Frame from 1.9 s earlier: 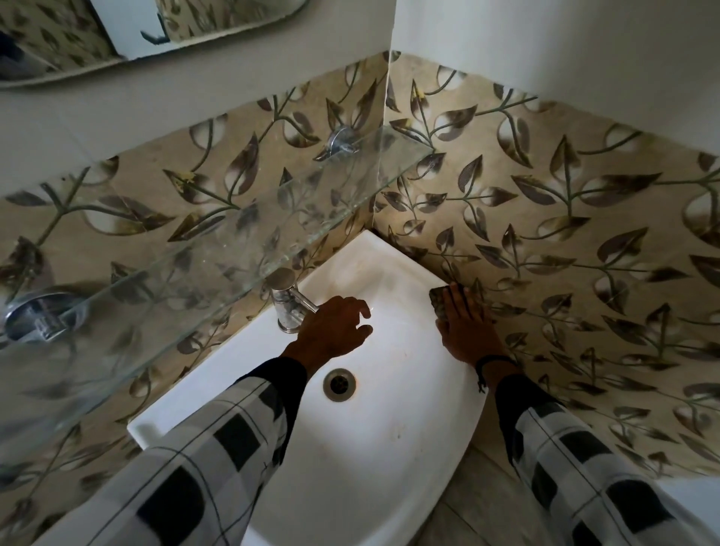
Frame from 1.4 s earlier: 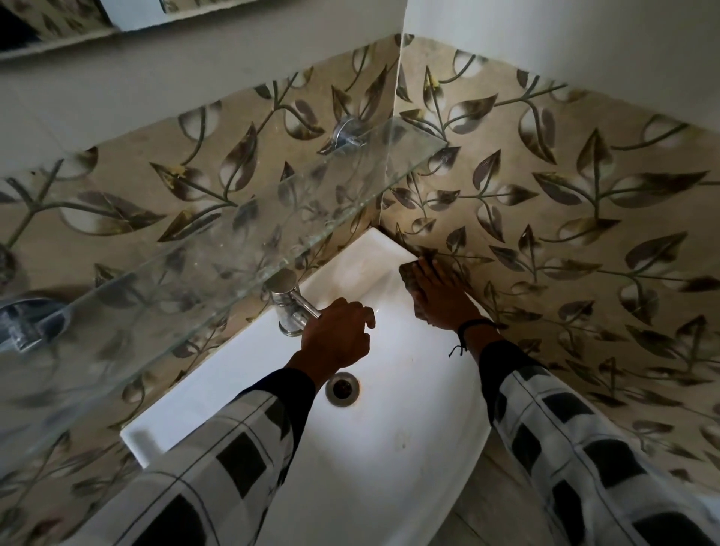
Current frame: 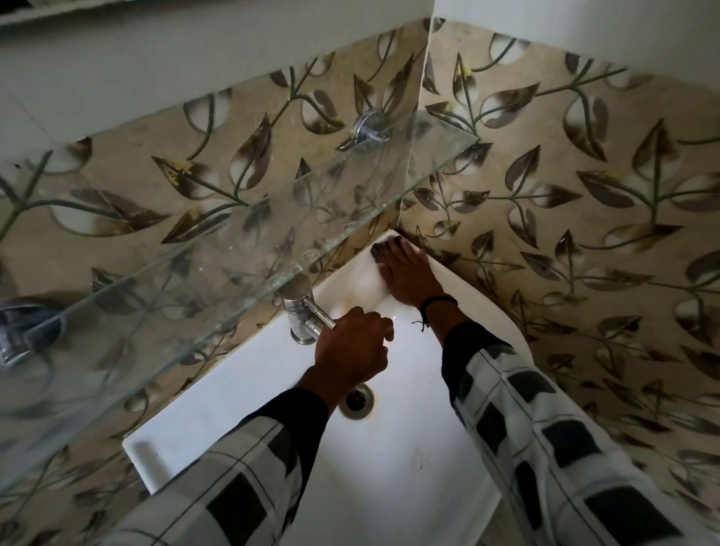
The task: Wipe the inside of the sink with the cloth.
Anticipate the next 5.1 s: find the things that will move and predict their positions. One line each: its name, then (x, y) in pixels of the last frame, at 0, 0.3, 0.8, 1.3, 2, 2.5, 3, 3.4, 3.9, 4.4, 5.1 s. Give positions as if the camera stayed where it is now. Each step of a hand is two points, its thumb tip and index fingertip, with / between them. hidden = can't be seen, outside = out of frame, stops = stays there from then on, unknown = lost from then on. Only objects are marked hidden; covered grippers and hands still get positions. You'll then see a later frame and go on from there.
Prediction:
small dark cloth: (381, 252) (385, 250) (384, 239) (367, 258) (380, 249) (377, 258) (383, 258) (432, 292) (465, 322) (455, 312) (456, 316)
right hand: (383, 264)/(384, 244) (388, 260)/(389, 244) (386, 251)/(390, 227) (370, 269)/(371, 251) (385, 256)/(386, 236) (383, 268)/(380, 245) (397, 266)/(388, 247) (444, 305)/(439, 277) (472, 334)/(475, 308) (467, 341)/(465, 299) (465, 340)/(466, 304)

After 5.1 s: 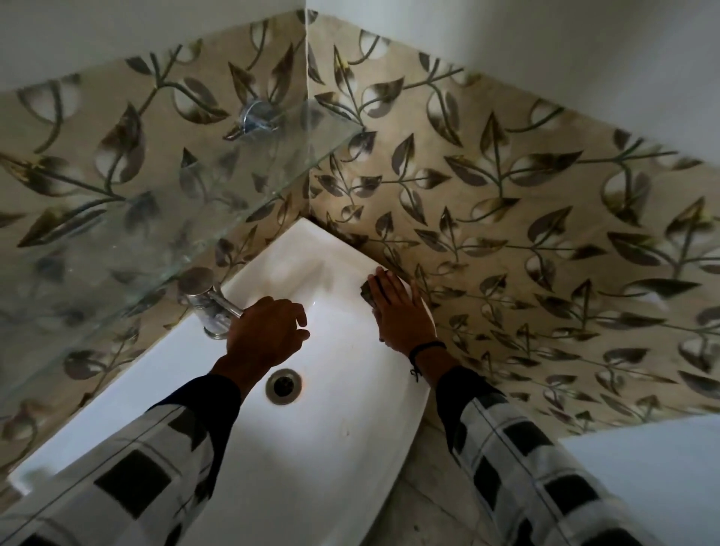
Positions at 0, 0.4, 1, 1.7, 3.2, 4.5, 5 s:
small dark cloth: (369, 293) (365, 293) (345, 280) (313, 262) (305, 250) (262, 270) (261, 274)
left hand: (307, 331)/(300, 324) (310, 326)/(302, 322) (313, 320)/(305, 313) (297, 314)/(296, 302) (280, 310)/(284, 298) (268, 314)/(258, 275) (273, 305)/(261, 280)
right hand: (378, 314)/(376, 281) (377, 308)/(371, 279) (371, 310)/(347, 264) (315, 263)/(309, 239) (303, 264)/(296, 253) (270, 283)/(255, 264) (276, 303)/(253, 288)

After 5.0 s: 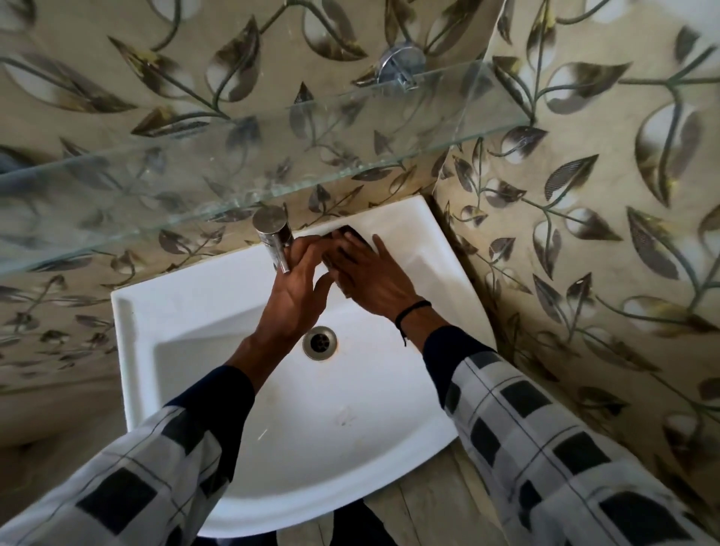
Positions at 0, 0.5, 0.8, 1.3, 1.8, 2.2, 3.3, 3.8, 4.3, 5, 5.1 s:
small dark cloth: (343, 236) (323, 241) (317, 243) (321, 242) (325, 244) (357, 237) (325, 239) (325, 239) (326, 240) (321, 240) (319, 240)
left hand: (331, 274)/(331, 245) (316, 285)/(324, 257) (318, 286)/(324, 256) (316, 287)/(324, 258) (317, 287)/(324, 258) (318, 287)/(318, 250) (319, 285)/(316, 246) (318, 284)/(328, 259) (323, 313)/(325, 292) (317, 342)/(324, 289) (317, 344)/(323, 289)
right hand: (341, 272)/(331, 245) (332, 259)/(322, 232) (329, 263)/(316, 236) (325, 271)/(313, 244) (335, 260)/(329, 233) (362, 248)/(358, 224) (338, 261)/(323, 228) (345, 273)/(325, 229) (334, 256)/(325, 229) (320, 274)/(307, 238) (327, 279)/(306, 240)

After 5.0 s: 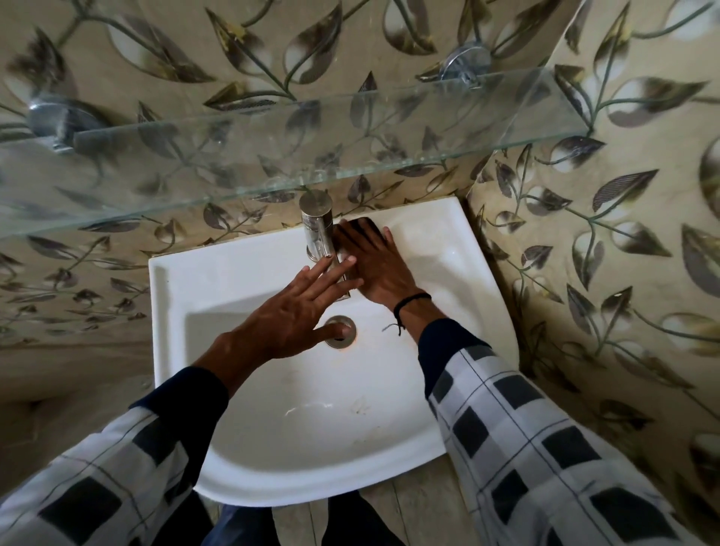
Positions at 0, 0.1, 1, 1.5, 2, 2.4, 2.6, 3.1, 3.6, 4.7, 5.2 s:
small dark cloth: (356, 230) (353, 230) (354, 231) (350, 230) (360, 249) (362, 250) (347, 235) (342, 238) (386, 240) (332, 292) (286, 264)
left hand: (346, 327)/(358, 277) (346, 329)/(358, 277) (345, 341)/(357, 277) (343, 344)/(356, 276) (344, 345)/(357, 277) (341, 343)/(358, 276) (340, 343)/(357, 277) (339, 344)/(357, 277) (340, 345)/(357, 277) (213, 308)/(212, 262) (204, 311)/(216, 261)
right hand: (351, 263)/(341, 227) (356, 269)/(341, 229) (358, 266)/(344, 224) (343, 263)/(334, 227) (351, 284)/(344, 250) (356, 283)/(347, 252) (337, 252)/(330, 238) (338, 242)/(333, 234) (386, 254)/(388, 231) (347, 301)/(350, 262) (278, 295)/(274, 269)

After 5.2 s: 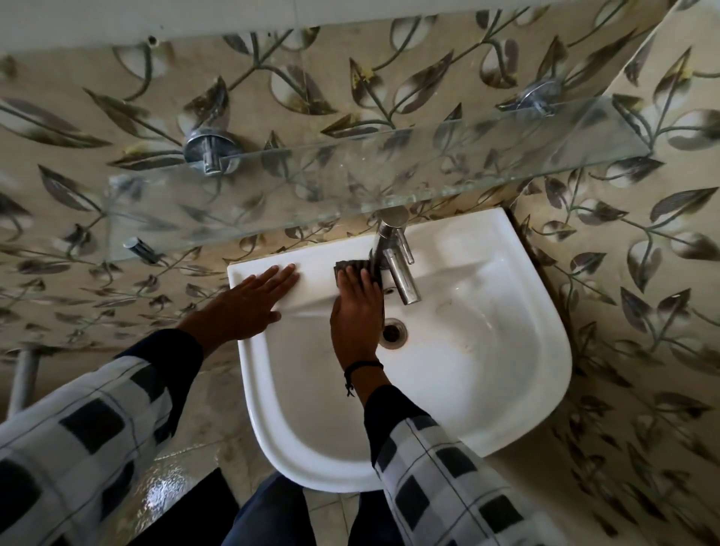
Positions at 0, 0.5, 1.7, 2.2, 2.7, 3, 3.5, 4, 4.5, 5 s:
small dark cloth: (353, 270) (348, 247) (326, 263) (343, 261) (328, 289) (291, 327) (275, 350) (273, 351) (279, 374) (275, 371)
left hand: (278, 313)/(290, 267) (288, 323)/(293, 271) (289, 305)/(293, 275) (287, 298)/(292, 274) (274, 295)/(290, 275) (270, 298)/(289, 275) (270, 294)/(290, 275) (267, 297)/(291, 275) (283, 298)/(290, 275) (287, 302)/(306, 283)
right hand: (347, 299)/(342, 275) (334, 267)/(347, 243) (312, 286)/(321, 260) (335, 284)/(346, 260) (315, 304)/(347, 289) (291, 336)/(301, 313) (282, 353)/(275, 341) (272, 370)/(282, 347) (281, 394)/(291, 368) (275, 388)/(281, 375)

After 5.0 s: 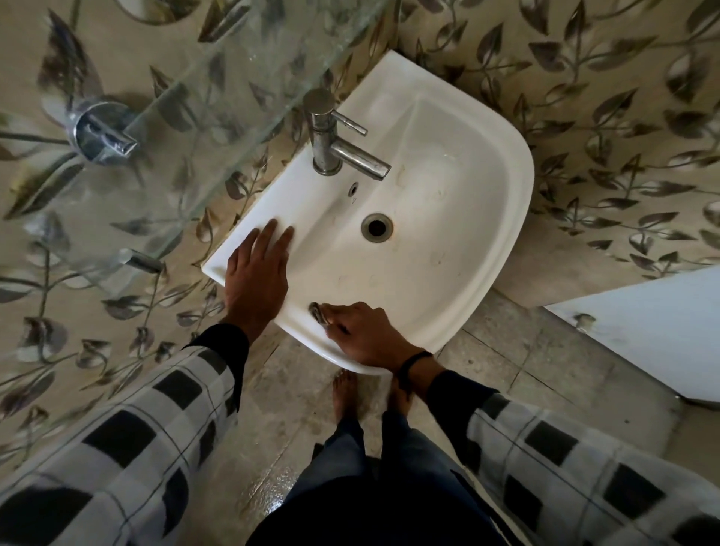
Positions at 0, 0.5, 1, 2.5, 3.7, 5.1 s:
small dark cloth: (318, 314) (325, 320) (403, 319) (348, 309) (359, 282) (348, 256)
right hand: (330, 324)/(324, 315) (334, 336)/(329, 321) (396, 328)/(398, 330) (349, 328)/(351, 311) (360, 294)/(359, 278) (367, 277)/(363, 259)

